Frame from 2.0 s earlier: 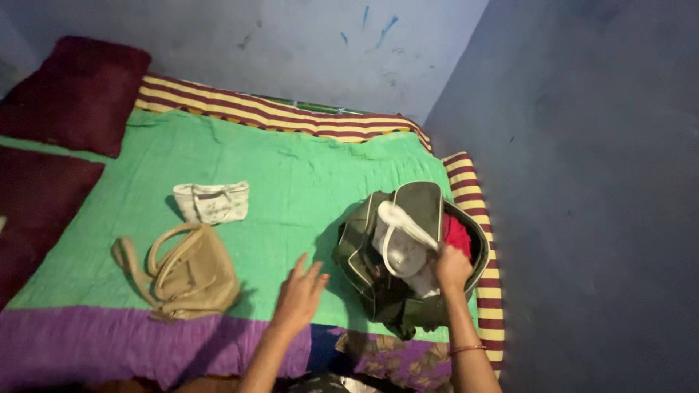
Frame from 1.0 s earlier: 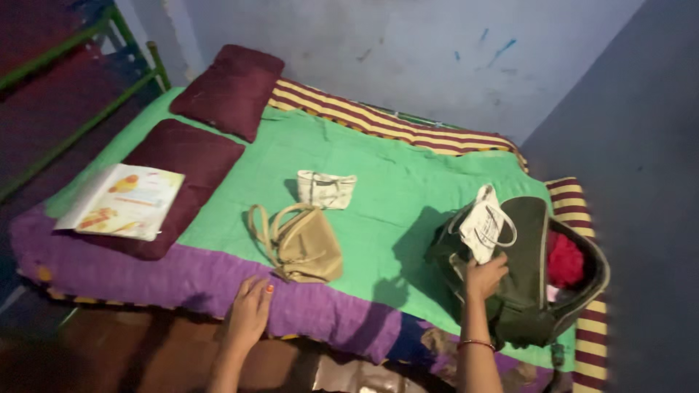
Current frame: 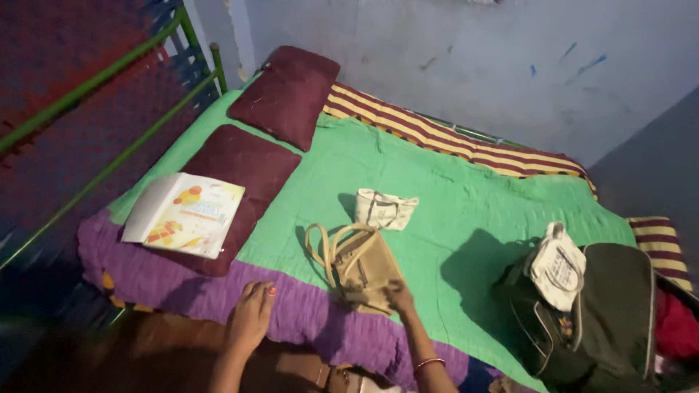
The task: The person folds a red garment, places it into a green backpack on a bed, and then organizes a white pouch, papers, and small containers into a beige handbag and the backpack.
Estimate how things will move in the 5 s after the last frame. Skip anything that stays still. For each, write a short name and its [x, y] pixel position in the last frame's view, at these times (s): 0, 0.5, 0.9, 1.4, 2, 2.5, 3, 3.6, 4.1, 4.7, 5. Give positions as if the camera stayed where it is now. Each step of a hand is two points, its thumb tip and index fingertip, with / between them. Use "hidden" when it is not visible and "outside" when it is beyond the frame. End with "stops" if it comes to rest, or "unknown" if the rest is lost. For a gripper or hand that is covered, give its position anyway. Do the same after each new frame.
white zippered mini handbag: [384, 210] [384, 210] [384, 210] [384, 210] [384, 210] [371, 229] [384, 192] [446, 277] [490, 326] [492, 338] [488, 324]
left hand: [270, 289]/[269, 283] [267, 262]/[264, 256] [238, 232]/[239, 227] [275, 220]/[277, 215] [291, 244]/[292, 237] [280, 231]/[279, 220] [375, 195]/[373, 168] [439, 267]/[437, 267] [478, 317]/[468, 315] [476, 328]/[464, 324] [470, 320]/[458, 315]
right hand: [380, 284]/[388, 276] [353, 281]/[355, 276] [342, 280]/[350, 269] [343, 280]/[350, 284] [383, 223]/[389, 213] [374, 213]/[380, 215] [401, 184]/[407, 179] [465, 270]/[472, 263] [463, 349]/[470, 358] [455, 361]/[462, 367] [447, 343]/[451, 346]

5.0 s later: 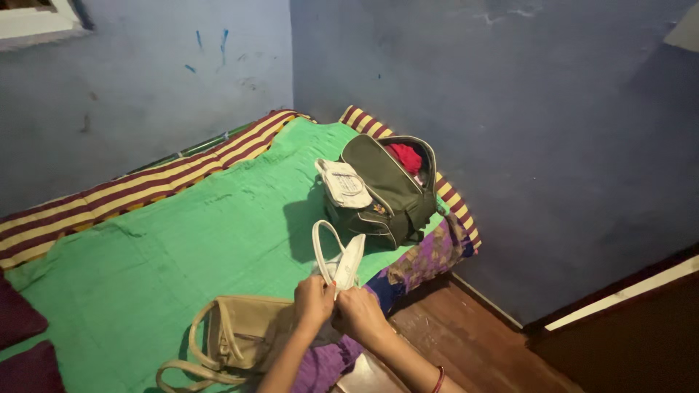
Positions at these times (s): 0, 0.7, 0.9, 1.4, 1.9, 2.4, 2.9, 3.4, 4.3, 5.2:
white zippered mini handbag: [344, 272] [322, 269] [328, 282] [325, 289] [361, 311] [429, 301] [467, 301] [459, 261] [459, 228] [499, 236]
bundle of grey and blue plastic packets: hidden hidden hidden hidden hidden hidden hidden hidden [442, 233] [492, 229]
left hand: [335, 282]/[327, 288] [315, 276]/[310, 279] [318, 280]/[312, 284] [317, 286]/[312, 287] [359, 304]/[363, 293] [406, 293]/[405, 287] [437, 268]/[436, 262] [433, 233]/[433, 227] [435, 208]/[433, 206] [479, 207]/[479, 205]
right hand: [340, 314]/[344, 313] [315, 306]/[320, 306] [323, 298]/[331, 299] [334, 292]/[338, 289] [364, 291]/[365, 290] [504, 290]/[508, 288] [455, 341]/[442, 324] [471, 294]/[463, 279] [477, 264]/[472, 256] [507, 229]/[499, 217]

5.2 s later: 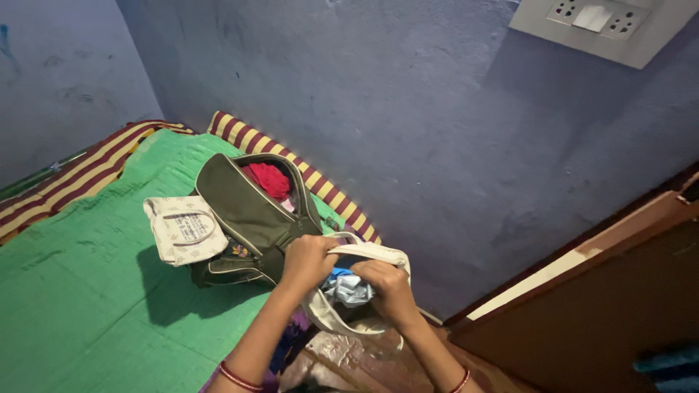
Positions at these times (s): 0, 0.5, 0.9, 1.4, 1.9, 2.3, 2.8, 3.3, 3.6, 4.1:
white zippered mini handbag: [357, 293] [306, 296] [254, 311] [164, 335] [145, 344] [208, 318] [196, 322] [145, 344] [151, 340] [215, 317]
bundle of grey and blue plastic packets: [348, 286] [389, 242] [366, 254] [279, 308] hidden hidden hidden hidden hidden hidden
blue tube with white cap: hidden hidden [231, 301] hidden hidden hidden [210, 294] [252, 301] [225, 316] [140, 363]
bunch of white paper slips: hidden hidden [238, 329] [140, 358] [122, 367] [150, 352] [180, 337] [128, 359] [133, 361] hidden
left hand: [337, 253]/[339, 248] [300, 259]/[300, 254] [227, 275]/[226, 274] [116, 307]/[113, 306] [98, 315]/[92, 317] [180, 292]/[178, 294] [155, 303]/[154, 294] [97, 327]/[96, 315] [109, 322]/[104, 311] [183, 297]/[182, 291]
right hand: [365, 282]/[354, 270] [414, 242]/[417, 230] [384, 249]/[375, 247] [299, 299]/[297, 298] [241, 291]/[246, 283] [202, 339]/[199, 336] [237, 304]/[244, 287] [266, 299]/[276, 293] [234, 299]/[234, 289] [213, 352]/[212, 349]

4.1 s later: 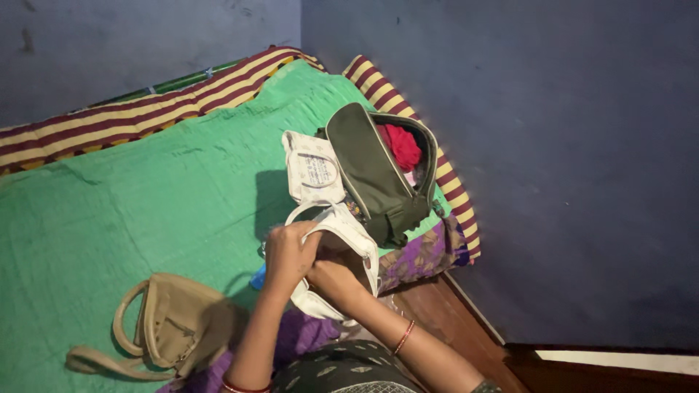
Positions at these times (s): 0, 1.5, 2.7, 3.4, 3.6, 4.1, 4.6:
white zippered mini handbag: [339, 260] [385, 261] [411, 259] [422, 270] [422, 265] [418, 251] [436, 268]
left hand: [319, 231]/[317, 224] [348, 213]/[357, 203] [369, 229]/[381, 212] [389, 240]/[402, 223] [389, 236]/[402, 219] [369, 217]/[387, 199] [409, 240]/[426, 222]
right hand: [312, 283]/[311, 280] [386, 258]/[384, 248] [380, 274]/[374, 260] [369, 229]/[370, 225] [367, 231]/[367, 226] [383, 280]/[379, 276] [364, 235]/[364, 222]

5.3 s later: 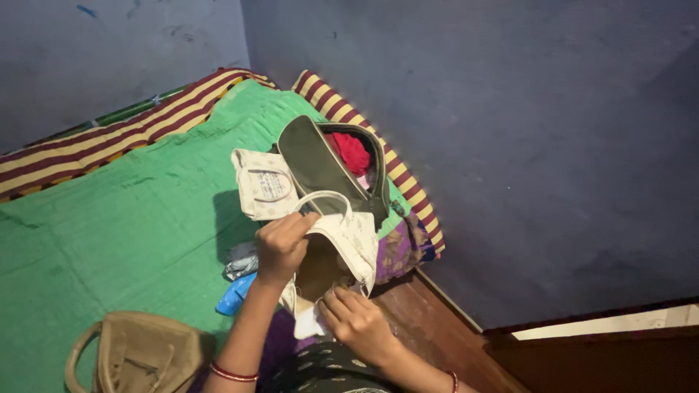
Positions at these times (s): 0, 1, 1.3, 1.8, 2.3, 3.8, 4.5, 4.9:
white zippered mini handbag: [333, 260] [177, 294] stops
bunch of white paper slips: [311, 321] [326, 285] [332, 275] [337, 273] [333, 276] [365, 250] stops
colorful printed card: hidden [310, 256] [316, 249] [314, 245] [312, 241] [305, 236] [301, 248] [318, 251]
left hand: [301, 234]/[317, 216] [297, 256]/[311, 252] [307, 246]/[322, 251] [298, 237]/[315, 237] [318, 249]/[320, 238] [312, 219]/[315, 213] [293, 225]/[306, 218] [343, 255]/[328, 230]
right hand: [332, 318]/[324, 302] [319, 292]/[315, 280] [327, 290]/[321, 284] [336, 285]/[329, 279] [332, 278]/[329, 259] [362, 249]/[359, 241] [364, 245]/[357, 241] [364, 240]/[358, 238]

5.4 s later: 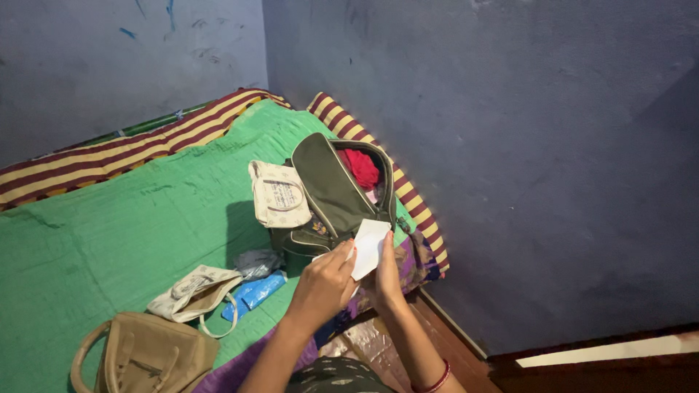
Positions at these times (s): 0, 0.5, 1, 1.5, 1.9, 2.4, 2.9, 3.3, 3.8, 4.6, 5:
bunch of white paper slips: [369, 248] [371, 241] [367, 247] [361, 247] [368, 245] [368, 263] [353, 266] [347, 272] [383, 275] [255, 378] outside
colorful printed card: hidden hidden hidden [325, 273] [317, 270] hidden hidden hidden [320, 301] outside outside
folded white paper sheet: [328, 260] [329, 256] [338, 238] [326, 230] [321, 228] [331, 232] [341, 236] [335, 250] [350, 252] [233, 390] outside
left hand: [353, 277]/[354, 249] [358, 278]/[362, 253] [335, 261]/[349, 276] [313, 246]/[321, 253] [311, 241]/[311, 245] [312, 248]/[309, 241] [333, 262]/[326, 248] [328, 249]/[326, 246] [317, 265]/[318, 265] outside outside
right hand: [390, 235]/[364, 235] [390, 241]/[369, 233] [372, 254]/[366, 251] [375, 241]/[365, 243] [380, 239]/[370, 240] [374, 239]/[368, 248] [352, 237]/[343, 245] [336, 267]/[341, 264] [385, 248]/[383, 252] [244, 354]/[242, 334] outside

